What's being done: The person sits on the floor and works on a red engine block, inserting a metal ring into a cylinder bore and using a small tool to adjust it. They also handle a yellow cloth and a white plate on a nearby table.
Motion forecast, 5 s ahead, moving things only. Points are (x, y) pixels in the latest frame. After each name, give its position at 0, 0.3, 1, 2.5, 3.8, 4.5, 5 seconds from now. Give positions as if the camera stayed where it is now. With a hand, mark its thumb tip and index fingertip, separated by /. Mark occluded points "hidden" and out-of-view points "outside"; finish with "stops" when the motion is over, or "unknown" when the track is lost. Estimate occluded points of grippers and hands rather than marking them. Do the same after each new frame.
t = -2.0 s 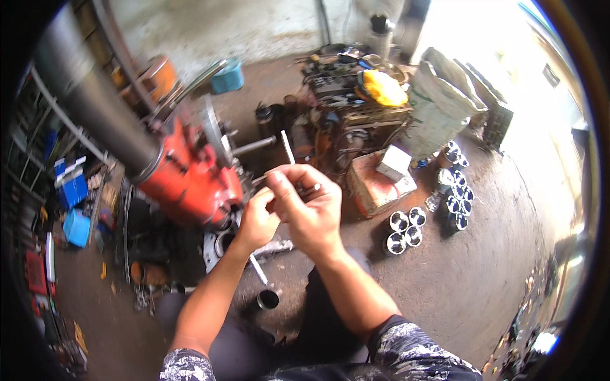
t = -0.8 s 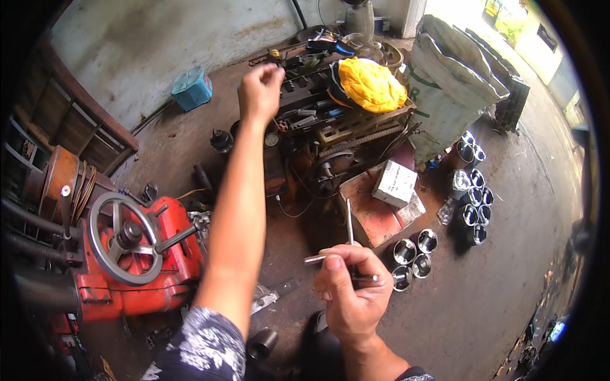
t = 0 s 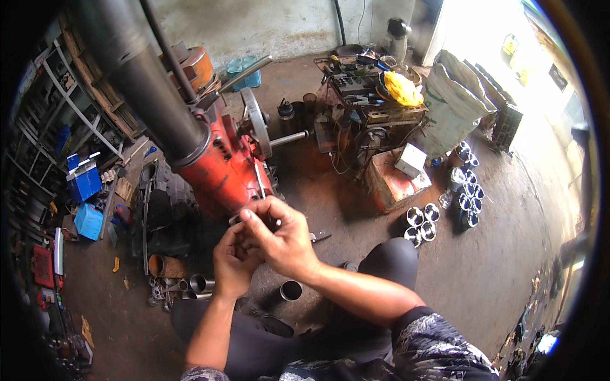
thin steel hex key driver: (262, 192) (265, 207) (263, 209) (259, 221) (261, 217) (260, 218) (255, 228)
small cylindrical steel cutter bit: (236, 219) (250, 222) (258, 234) (255, 239) (253, 237) (256, 242) (247, 249)
left hand: (266, 251)/(253, 225) (255, 261)/(255, 244) (262, 250)/(260, 240) (258, 250)/(256, 242) (255, 248)/(254, 239) (259, 253)/(256, 239) (237, 243)/(253, 246)
right hand: (245, 215)/(246, 217) (256, 220)/(257, 220) (257, 228)/(260, 223) (257, 237)/(260, 232) (256, 232)/(260, 228) (258, 239)/(259, 231) (253, 250)/(253, 244)

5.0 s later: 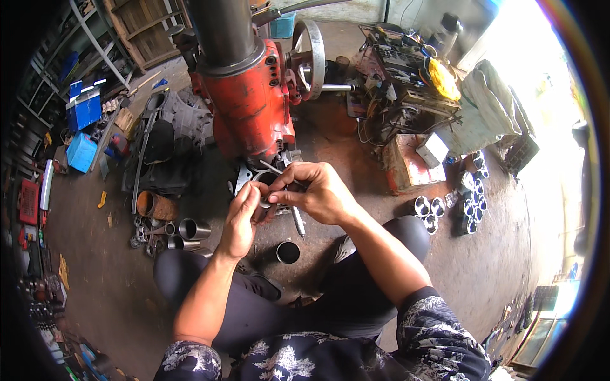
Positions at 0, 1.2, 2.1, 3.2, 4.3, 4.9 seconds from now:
thin steel hex key driver: (281, 174) (270, 176) (267, 203) (251, 206) (272, 176) (271, 176)
small cylindrical steel cutter bit: (265, 198) (258, 201) (246, 198) (236, 200) hidden hidden
left hand: (254, 189)/(271, 195) (251, 185)/(272, 191) (224, 176)/(247, 190) (217, 184)/(248, 198) (249, 187)/(275, 195) (254, 187)/(275, 188)
right hand: (273, 200)/(274, 194) (267, 199)/(266, 192) (263, 209)/(263, 203) (262, 219)/(256, 203) (265, 203)/(260, 190) (269, 204)/(271, 195)

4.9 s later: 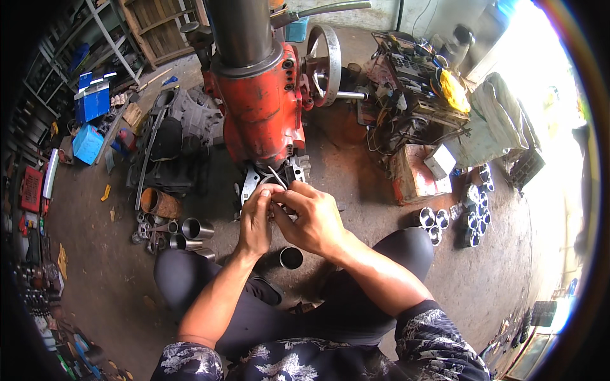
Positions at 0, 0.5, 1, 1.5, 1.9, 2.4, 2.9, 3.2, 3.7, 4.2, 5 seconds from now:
thin steel hex key driver: (280, 181) (284, 185) (268, 201) (264, 203) (266, 201) (266, 204) (268, 208) (264, 203) (265, 205) (275, 209) (276, 206)
left hand: (263, 191)/(283, 194) (270, 195)/(289, 200) (232, 174)/(264, 174) (231, 175)/(262, 175) (226, 174)/(258, 172) (229, 177)/(261, 173) (241, 179)/(268, 190) (239, 180)/(265, 194) (239, 177)/(265, 191) stops
right hand: (277, 209)/(279, 200) (286, 209)/(285, 205) (272, 204)/(270, 212) (268, 205)/(265, 212) (271, 202)/(269, 211) (272, 203)/(267, 210) (269, 217)/(271, 212) (271, 219)/(266, 207) (267, 211)/(266, 215) (269, 212)/(268, 207) (273, 208)/(273, 205)

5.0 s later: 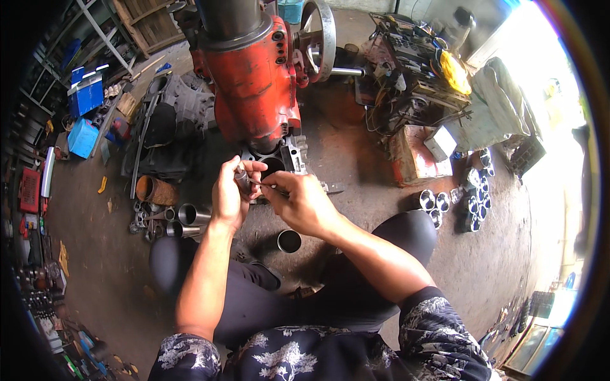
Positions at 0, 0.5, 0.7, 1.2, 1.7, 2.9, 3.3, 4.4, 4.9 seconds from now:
thin steel hex key driver: (271, 187) (266, 185) (263, 185) (260, 185) (259, 184) (277, 162) (279, 160) (279, 163) (291, 160)
left hand: (234, 156)/(262, 168) (230, 157)/(260, 165) (231, 157)/(261, 165) (233, 160)/(262, 170) (231, 159)/(260, 169) (247, 168)/(273, 163) (248, 164)/(274, 163) (249, 166)/(269, 168) (266, 172)/(271, 169)
right hand: (268, 190)/(268, 186) (264, 187)/(264, 193) (264, 187)/(263, 194) (265, 193)/(266, 189) (265, 193)/(261, 186) (263, 183)/(267, 177) (267, 184)/(268, 175) (266, 184)/(270, 177) (273, 170)/(277, 168)

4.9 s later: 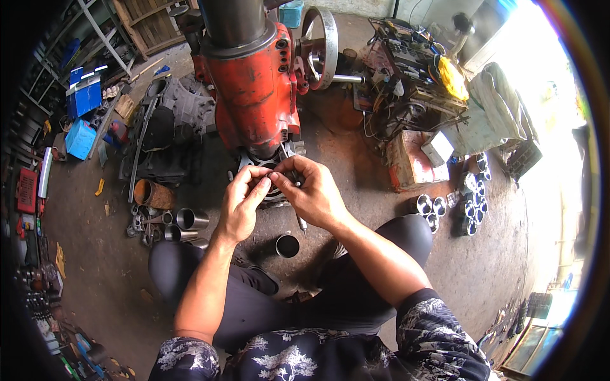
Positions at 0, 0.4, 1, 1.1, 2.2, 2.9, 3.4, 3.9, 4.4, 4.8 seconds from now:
thin steel hex key driver: (291, 167) (291, 168) (269, 192) (269, 192) (269, 195) (258, 202) (261, 206) (257, 203) (253, 196) (253, 196)
small cylindrical steel cutter bit: hidden (265, 175) (234, 186) (234, 186) (242, 187) hidden hidden hidden (235, 193) (228, 189)
left hand: (266, 179)/(271, 175) (256, 173)/(268, 174) (227, 163)/(251, 165) (228, 164)/(251, 165) (235, 166)/(260, 172) (232, 177)/(250, 192) (236, 179)/(244, 199) (236, 179)/(246, 200) (226, 171)/(246, 189) (217, 167)/(242, 179)
right hand: (273, 176)/(277, 175) (275, 173)/(274, 173) (266, 195)/(263, 184) (267, 195)/(262, 184) (266, 198)/(263, 187) (262, 209)/(256, 204) (262, 209)/(257, 200) (264, 206)/(257, 207) (260, 198)/(253, 205) (257, 201)/(252, 202)

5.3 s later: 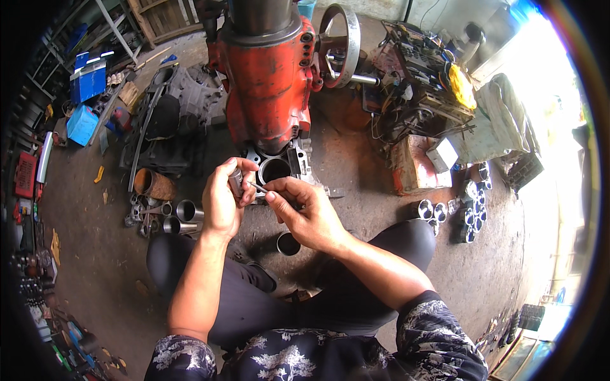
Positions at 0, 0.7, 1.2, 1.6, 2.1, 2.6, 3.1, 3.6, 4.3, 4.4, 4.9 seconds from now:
thin steel hex key driver: (267, 191) (277, 195) (258, 197) (260, 209) (259, 211) (264, 191) (261, 196) (269, 192) (267, 189) (275, 197) (265, 211)
small cylindrical steel cutter bit: (236, 183) (245, 181) hidden hidden hidden (231, 182) (236, 185) (238, 183) (250, 186) hidden hidden
left hand: (228, 159)/(253, 169) (237, 158)/(264, 167) (242, 172)/(250, 194) (236, 181)/(247, 199) (233, 186)/(246, 202) (219, 158)/(242, 168) (227, 160)/(248, 169) (230, 160)/(251, 170) (244, 164)/(260, 181) (253, 169)/(258, 187) (255, 185)/(251, 199)
right hand: (269, 197)/(267, 194) (272, 197)/(269, 187) (270, 214)/(262, 197) (267, 210)/(256, 210) (268, 209)/(257, 213) (271, 193)/(264, 198) (266, 203)/(264, 204) (272, 197)/(271, 195) (269, 196)/(269, 191) (270, 202)/(269, 195) (269, 219)/(266, 214)

